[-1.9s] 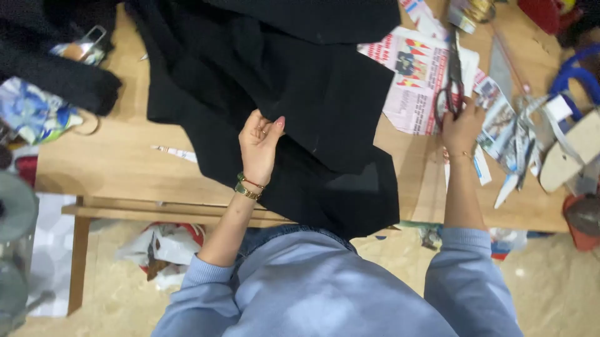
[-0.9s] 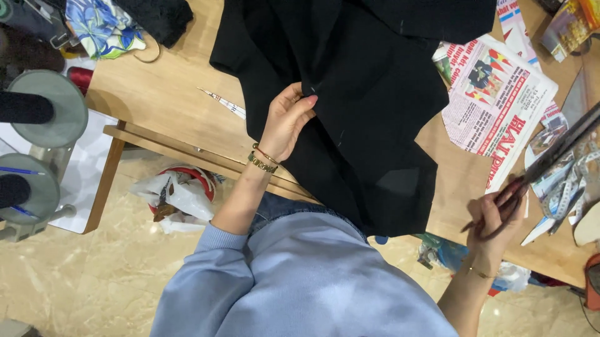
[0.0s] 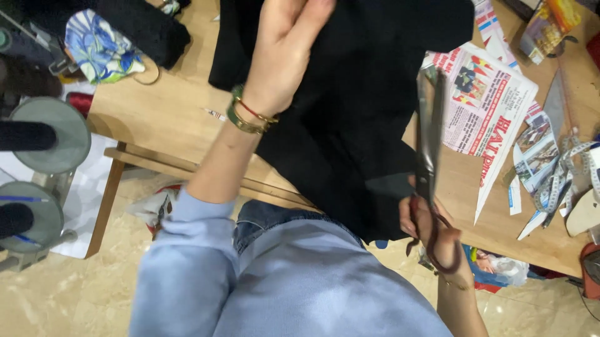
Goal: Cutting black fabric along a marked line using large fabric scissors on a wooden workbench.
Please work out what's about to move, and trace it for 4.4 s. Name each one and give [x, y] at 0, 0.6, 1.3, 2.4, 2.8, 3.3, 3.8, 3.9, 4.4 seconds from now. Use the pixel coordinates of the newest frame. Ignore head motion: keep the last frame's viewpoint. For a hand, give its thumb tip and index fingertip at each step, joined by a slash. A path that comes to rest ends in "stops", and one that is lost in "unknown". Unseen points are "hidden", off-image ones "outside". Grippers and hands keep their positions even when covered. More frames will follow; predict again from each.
large fabric scissors: [427, 178] [426, 192] [435, 187] [438, 186] [440, 185] [441, 189] [436, 191] [435, 191] [441, 187]
black fabric garment: [337, 108] [343, 118] [342, 120] [341, 116] [340, 118] [340, 121] [335, 119] stops
left hand: [333, 1]/[333, 1] [368, 103]/[379, 105] [373, 110]/[375, 109] [375, 112]/[375, 111] [374, 113]/[375, 113] [378, 123]/[379, 122] [375, 123]/[374, 122] [375, 123]/[374, 122] [378, 119]/[378, 119]
right hand: [460, 233]/[403, 183] [416, 243]/[442, 192] [433, 237]/[456, 187] [437, 239]/[460, 186] [439, 237]/[462, 185] [452, 241]/[448, 188] [456, 228]/[437, 188] [455, 228]/[438, 188] [454, 226]/[441, 182]

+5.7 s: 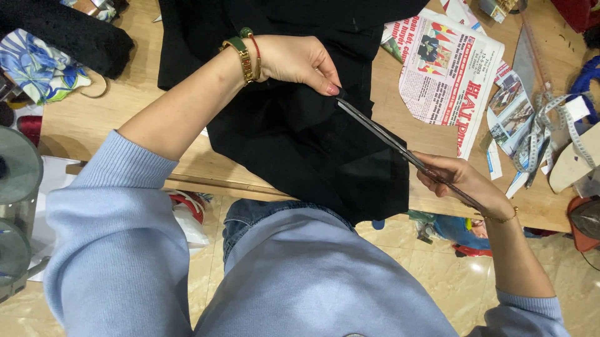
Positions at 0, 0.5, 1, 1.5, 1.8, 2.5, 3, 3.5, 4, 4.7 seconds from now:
large fabric scissors: [411, 157] [411, 156] [411, 157] [422, 139] [389, 146] [388, 157] [391, 153] [397, 157] [401, 159] [404, 156]
black fabric garment: [291, 105] [291, 105] [290, 106] [297, 99] [302, 90] [296, 109] stops
left hand: [333, 95]/[337, 94] [336, 94]/[335, 94] [334, 94]/[336, 94] [306, 22]/outside [316, 127]/[295, 75] [297, 90]/[305, 86] [303, 89]/[313, 92] [315, 92]/[318, 95] [327, 95]/[319, 104] [332, 88]/[315, 105]
right hand: [431, 189]/[412, 154] [425, 192]/[413, 152] [425, 188]/[412, 151] [433, 176]/[412, 138] [400, 185]/[394, 144] [393, 208]/[404, 152] [397, 203]/[407, 149] [405, 205]/[407, 151] [419, 196]/[403, 155] [420, 191]/[405, 151]

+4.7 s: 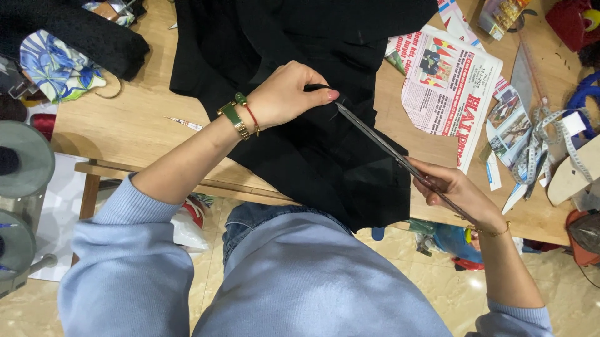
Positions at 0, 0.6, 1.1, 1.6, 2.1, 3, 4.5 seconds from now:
left hand: [338, 95]/[322, 111] [336, 96]/[325, 109] [332, 113]/[330, 114] stops
right hand: [420, 198]/[406, 159] [418, 196]/[405, 161] [421, 192]/[401, 166] [425, 189]/[407, 192] [416, 190]/[394, 176] [442, 192]/[398, 184] [415, 193]/[394, 165]

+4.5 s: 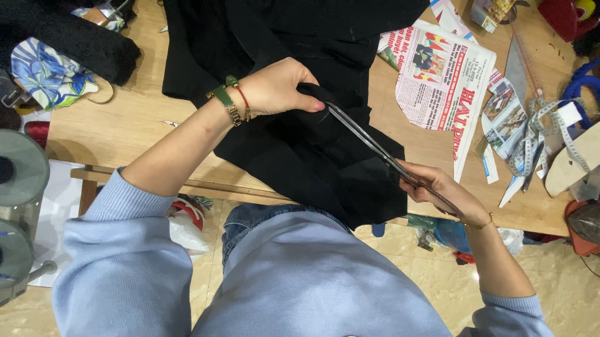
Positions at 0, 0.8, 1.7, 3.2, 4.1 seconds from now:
large fabric scissors: [394, 164] [390, 163] [391, 163] [418, 140] [436, 132]
black fabric garment: [295, 120] [294, 120] [294, 120] [284, 96] [270, 99]
left hand: [324, 107]/[322, 102] [325, 110]/[325, 106] [322, 111]/[329, 103] [122, 36]/[127, 45] [157, 27]/[173, 49]
right hand: [412, 188]/[389, 160] [407, 183]/[377, 174] [404, 189]/[391, 159] [411, 164]/[424, 144] [432, 149]/[447, 129]

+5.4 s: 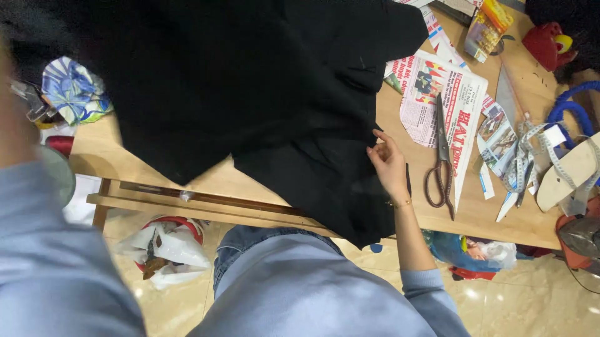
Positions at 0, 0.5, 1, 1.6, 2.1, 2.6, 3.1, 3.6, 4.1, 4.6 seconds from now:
large fabric scissors: [442, 154] [442, 154] [442, 154] [442, 154] [445, 161] [447, 169] [339, 190] [338, 176] [342, 177] [347, 176]
black fabric garment: [262, 98] [246, 112] [261, 115] [252, 117] [234, 131] [216, 137] [215, 137] [215, 135] stops
right hand: [367, 149]/[374, 131] [387, 80]/[378, 61] [388, 59]/[386, 57] [327, 190]/[332, 165] [437, 182]/[452, 167] [433, 184]/[437, 182] [334, 228]/[355, 184] [334, 210]/[358, 175] [338, 210]/[362, 175] [347, 207]/[368, 174]

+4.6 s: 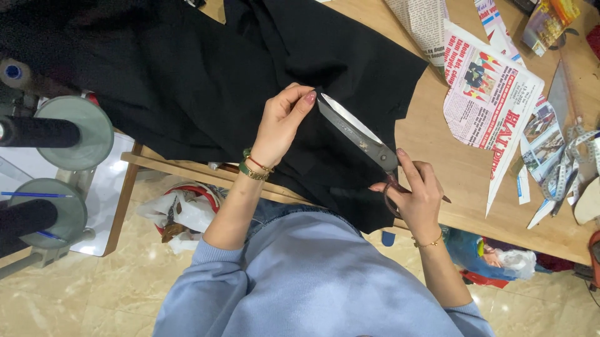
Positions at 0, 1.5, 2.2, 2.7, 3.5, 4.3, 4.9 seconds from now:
large fabric scissors: [378, 152] [381, 148] [454, 154] [453, 145] stops
black fabric garment: [248, 89] [250, 96] [258, 86] [254, 80] [256, 75] stops
left hand: [313, 93]/[324, 96] [346, 123]/[346, 93] [365, 71]/[372, 68] [364, 73]/[371, 70] [365, 74]/[372, 68] stops
right hand: [373, 185]/[401, 151] [368, 190]/[395, 151] [447, 196]/[484, 152] [447, 191]/[482, 143] [446, 189]/[480, 142] stops

